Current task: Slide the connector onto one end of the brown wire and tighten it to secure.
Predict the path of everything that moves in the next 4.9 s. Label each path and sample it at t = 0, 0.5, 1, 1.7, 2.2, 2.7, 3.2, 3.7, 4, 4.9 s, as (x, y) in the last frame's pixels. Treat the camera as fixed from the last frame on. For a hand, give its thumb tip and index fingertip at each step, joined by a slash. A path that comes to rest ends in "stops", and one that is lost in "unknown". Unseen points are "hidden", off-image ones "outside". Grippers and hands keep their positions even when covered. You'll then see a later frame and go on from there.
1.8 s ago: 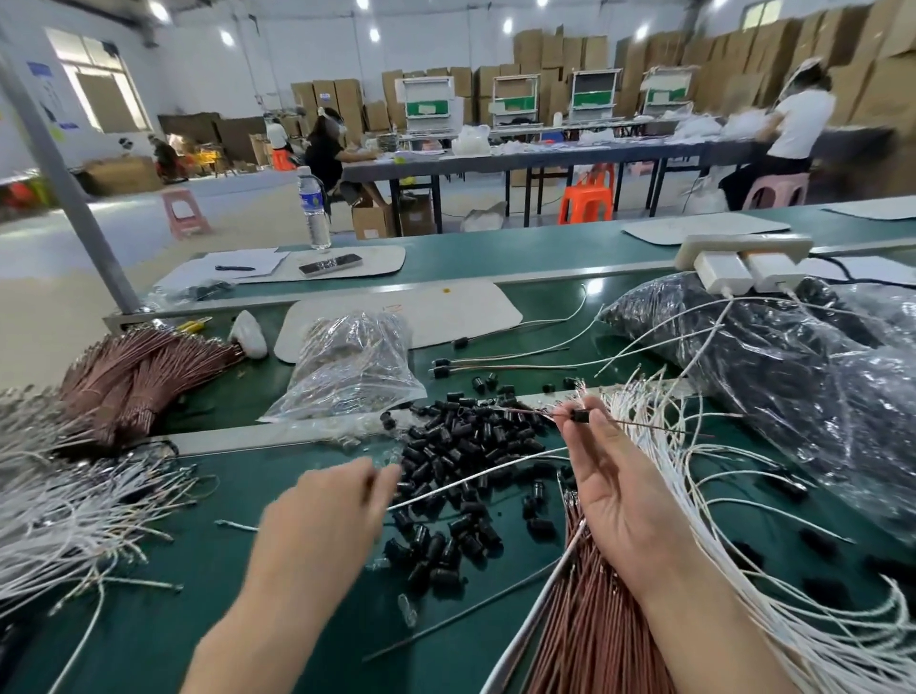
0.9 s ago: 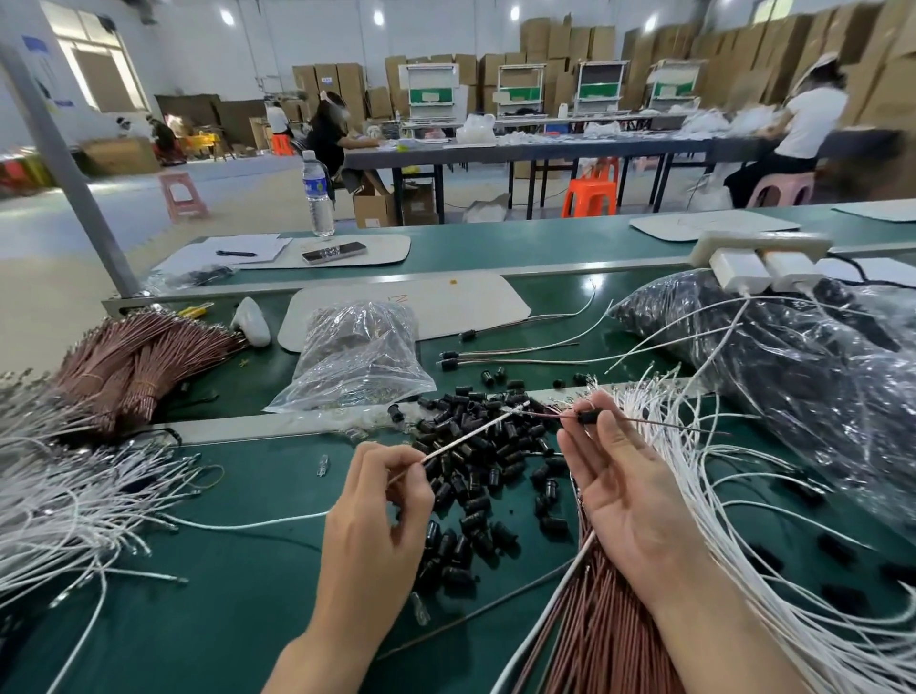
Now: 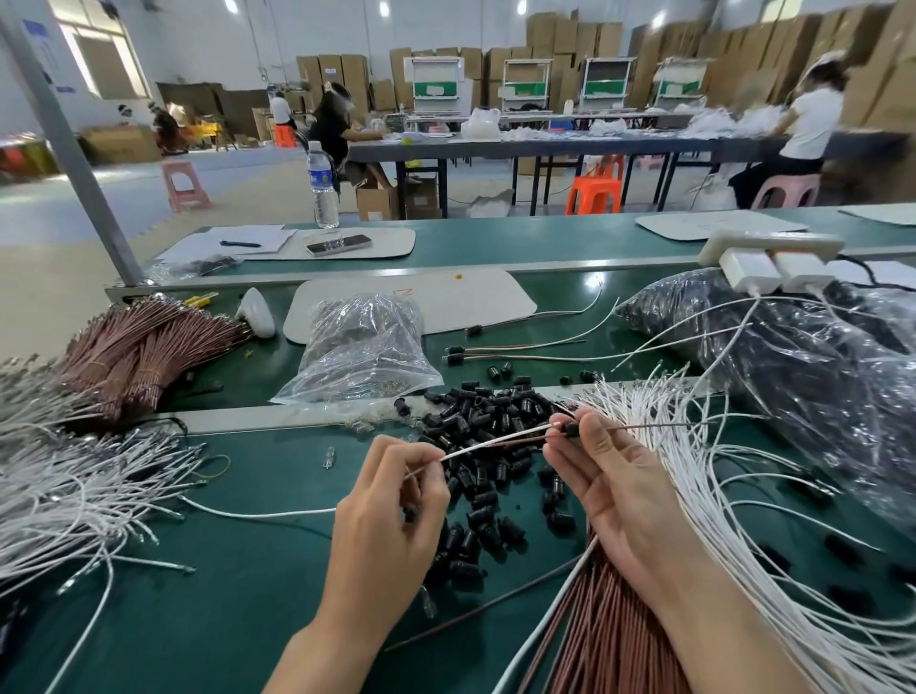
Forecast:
black connector: (571, 429) (572, 430) (575, 433) (544, 444) (512, 465) (482, 476) (436, 456) (399, 439) (488, 477) (513, 460)
brown wire: (613, 428) (612, 425) (607, 426) (585, 438) (573, 440) (578, 455) (510, 444) (471, 407) (571, 456) (595, 449)
white wire: (441, 458) (446, 464) (456, 462) (453, 457) (474, 476) (352, 516) (495, 442) (507, 414) (574, 460) (581, 453)
left hand: (442, 467)/(447, 465) (447, 472)/(451, 466) (450, 466)/(455, 458) (443, 469)/(444, 459) (467, 482)/(477, 461) (471, 483)/(474, 461) (424, 465)/(427, 442) (393, 452)/(403, 438) (473, 492)/(483, 467) (460, 480)/(470, 473)
right hand: (586, 421)/(565, 413) (590, 422)/(566, 415) (590, 420)/(565, 417) (553, 443)/(536, 427) (532, 443)/(505, 436) (499, 459)/(493, 461) (661, 400)/(652, 406) (644, 398)/(618, 413) (507, 452)/(483, 451) (535, 442)/(509, 437)

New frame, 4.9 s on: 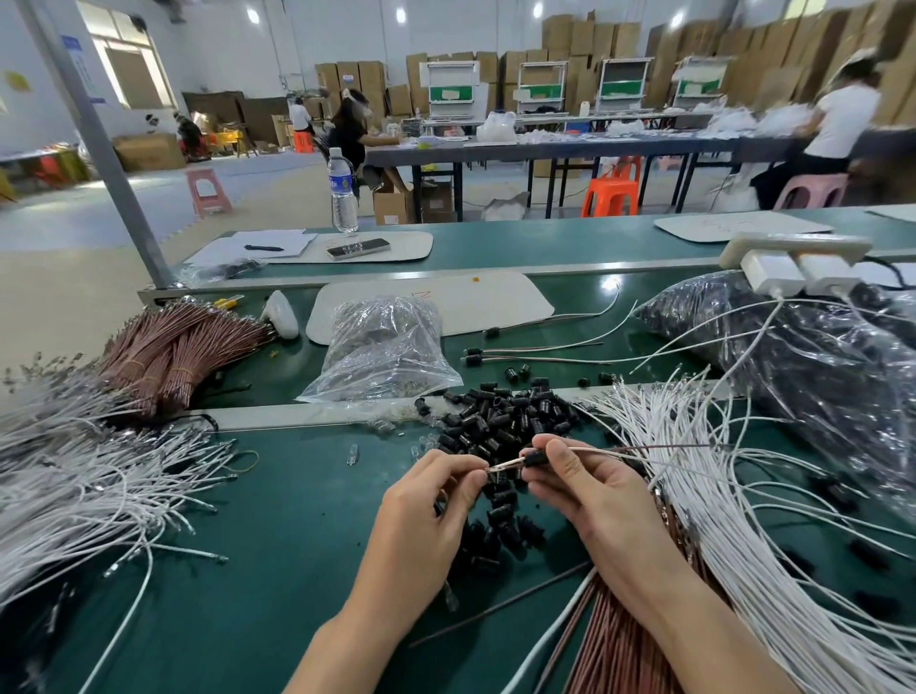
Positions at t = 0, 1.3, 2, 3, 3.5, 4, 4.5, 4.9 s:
black connector: (534, 458) (515, 467) (541, 463) (537, 466) (543, 462) (543, 466) (568, 452) (567, 452)
brown wire: (615, 448) (609, 449) (606, 439) (621, 436) (619, 452) (618, 454) (631, 458) (633, 458)
white wire: (601, 452) (595, 458) (602, 459) (607, 455) (612, 457) (611, 461) (620, 461) (622, 458)
left hand: (482, 476)/(492, 470) (482, 469)/(492, 476) (488, 477)/(499, 484) (494, 486)/(502, 489) (502, 482)/(507, 485) (498, 480)/(508, 485) (412, 471)/(413, 465) (419, 471)/(415, 476)
right hand: (556, 441)/(530, 436) (526, 457)/(513, 437) (512, 475)/(510, 450) (508, 476)/(496, 458) (511, 471)/(499, 465) (509, 474)/(495, 468) (537, 454)/(519, 450) (537, 454)/(518, 448)

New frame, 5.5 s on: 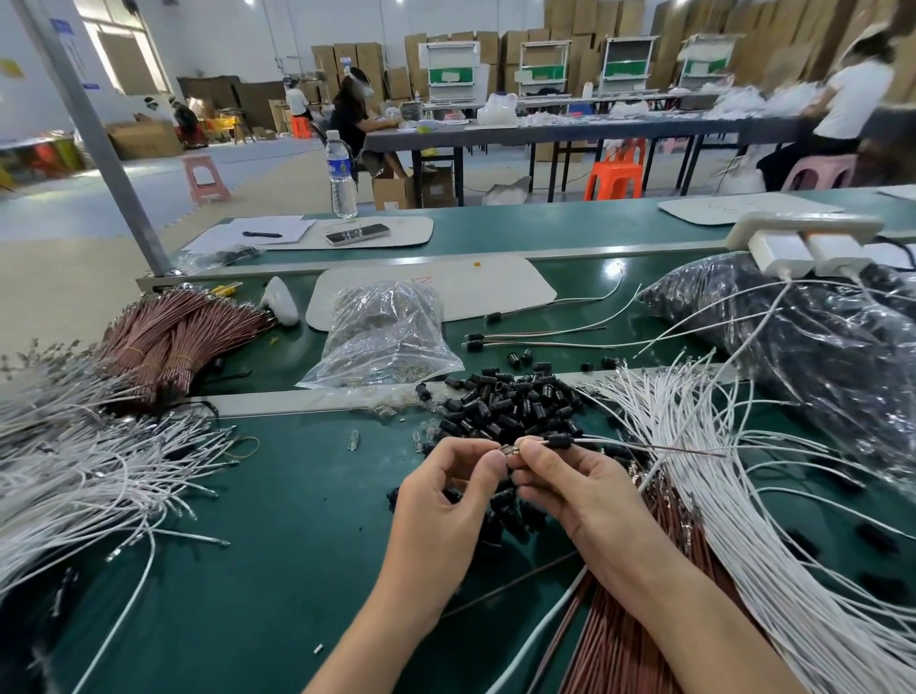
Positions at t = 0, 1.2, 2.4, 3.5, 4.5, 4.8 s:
black connector: (558, 441) (555, 437) (548, 448) (547, 458) (529, 442) (522, 446)
brown wire: (623, 445) (620, 438) (610, 445) (613, 452) (592, 431) (591, 437)
white wire: (615, 442) (612, 437) (602, 445) (606, 455) (592, 438) (590, 435)
small clear plastic insert: (507, 451) (507, 454) (504, 461) (500, 470) (489, 452) (496, 456)
left hand: (499, 458)/(503, 454) (497, 457)/(504, 456) (510, 473)/(513, 451) (506, 482)/(503, 468) (491, 466)/(487, 446) (500, 470)/(496, 450)
right hand: (532, 444)/(507, 439) (525, 447)/(506, 440) (522, 460)/(500, 458) (517, 456)/(493, 468) (544, 426)/(509, 434) (538, 423)/(506, 449)

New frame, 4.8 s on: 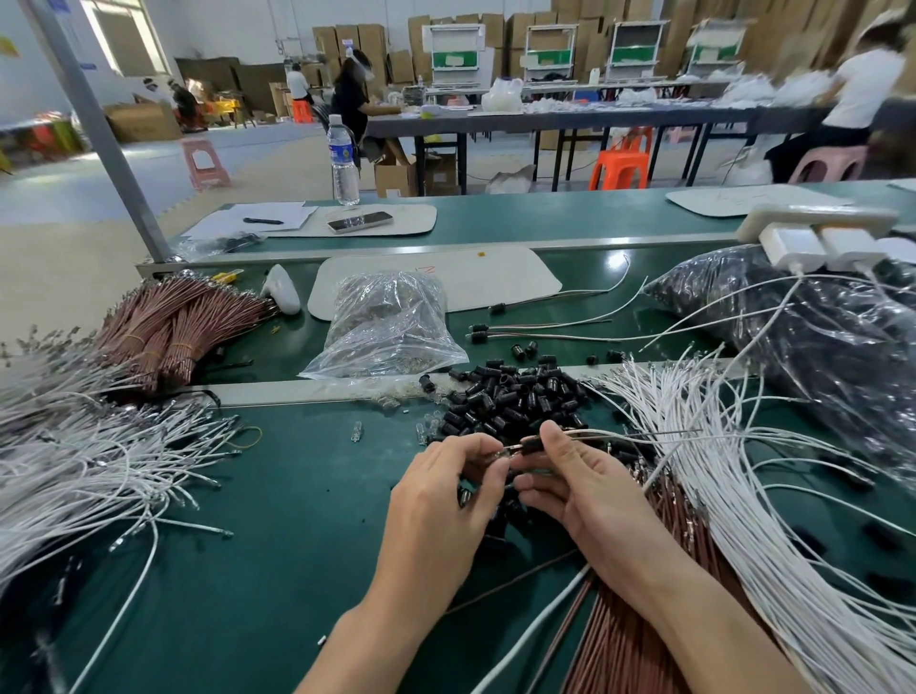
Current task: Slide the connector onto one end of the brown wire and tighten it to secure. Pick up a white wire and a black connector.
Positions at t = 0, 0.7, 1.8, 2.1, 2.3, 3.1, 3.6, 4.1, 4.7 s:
black connector: (531, 444) (512, 452) (472, 446) (468, 452) (443, 447) (473, 363) (487, 324) stops
brown wire: (601, 435) (624, 446) (608, 434) (597, 437) (578, 440) (580, 321) (558, 324) stops
white wire: (601, 434) (606, 450) (594, 442) (593, 444) (571, 444) (581, 302) (573, 311) stops
brown wire: (505, 584) (505, 584) (505, 584) (505, 584) (505, 584) (505, 584) (505, 584) (587, 539) (406, 438)
left hand: (507, 466)/(503, 446) (493, 464)/(505, 444) (491, 445)/(485, 437) (488, 445)/(475, 484) (466, 439)/(470, 464) (508, 309)/(470, 296) (546, 451)/(529, 468) (545, 537)/(532, 540) (425, 365)/(439, 362)
right hand: (546, 419)/(512, 445) (528, 430)/(506, 439) (536, 432)/(525, 449) (535, 435)/(523, 453) (538, 429)/(514, 443) (601, 296)/(591, 302) (625, 378)/(605, 365) (651, 417)/(629, 395) (595, 416)/(572, 400)

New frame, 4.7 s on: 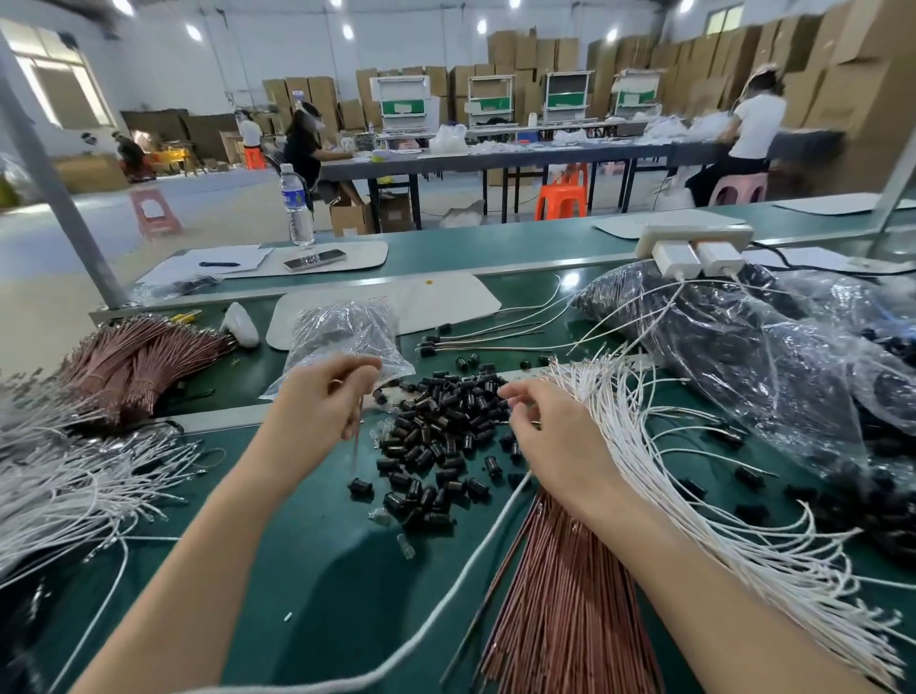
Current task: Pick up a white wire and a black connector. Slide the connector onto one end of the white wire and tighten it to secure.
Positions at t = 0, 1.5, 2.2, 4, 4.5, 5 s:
brown wire: (356, 434) (369, 417) (368, 427) (538, 356) (616, 430) (615, 435)
black connector: hidden (464, 415) (417, 432) (552, 358) (528, 370) (534, 373)
white wire: hidden hidden hidden (520, 333) (401, 433) (380, 452)
left hand: (368, 370)/(381, 367) (354, 417)/(361, 411) (396, 428)/(402, 418) (531, 351)/(538, 360) (245, 406)/(251, 406) (481, 458)/(491, 425)
right hand: (515, 402)/(497, 391) (465, 423)/(456, 403) (425, 444)/(414, 420) (559, 374)/(557, 350) (525, 385)/(528, 359) (532, 385)/(534, 363)

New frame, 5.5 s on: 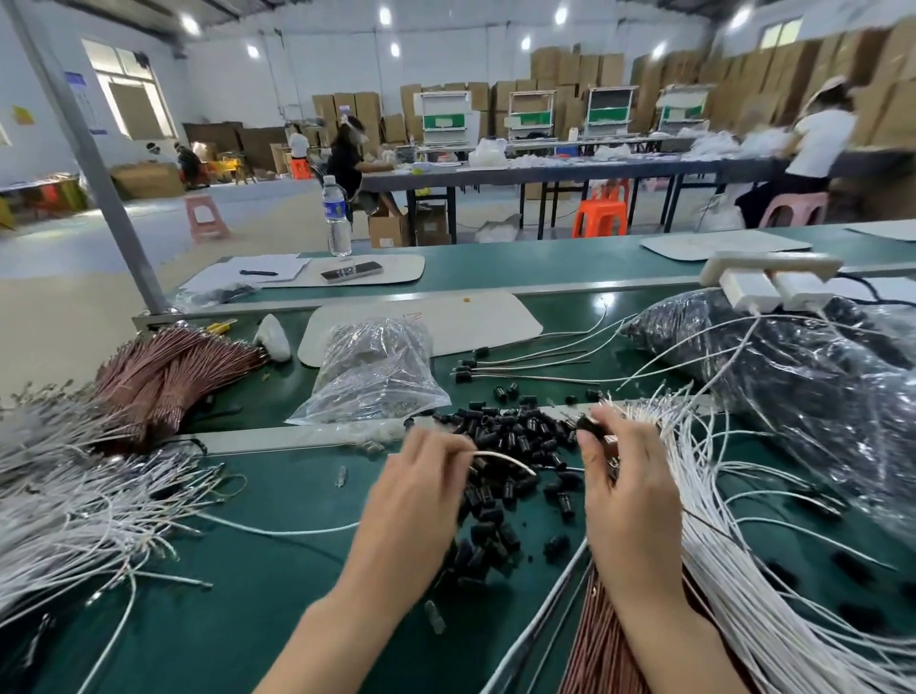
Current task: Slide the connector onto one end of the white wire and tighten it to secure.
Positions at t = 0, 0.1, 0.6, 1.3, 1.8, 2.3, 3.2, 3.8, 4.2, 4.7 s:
brown wire: (691, 515) (667, 506) (630, 505) (620, 512) (621, 519) (614, 523) (512, 486) (446, 455) (521, 482) (595, 462)
black connector: (591, 426) (558, 441) (514, 474) (498, 480) (499, 484) (488, 491) (433, 473) (345, 452) (449, 480) (496, 469)
white wire: (358, 525) (426, 458) (434, 471) (440, 480) (448, 490) (343, 551) (457, 466) (517, 461) (542, 451) (554, 449)
left hand: (471, 455)/(477, 453) (423, 465)/(431, 470) (433, 474)/(437, 486) (435, 479)/(440, 492) (441, 487)/(443, 506) (448, 488)/(452, 504) (420, 478)/(424, 461) (331, 461)/(335, 456) (431, 483)/(443, 479) (435, 495)/(443, 484)
right hand: (585, 440)/(590, 416) (549, 454)/(549, 430) (505, 493)/(501, 471) (488, 500)/(489, 477) (490, 503)/(487, 485) (483, 509)/(479, 485) (564, 460)/(551, 427) (681, 435)/(683, 418) (468, 478)/(455, 453) (514, 457)/(494, 450)

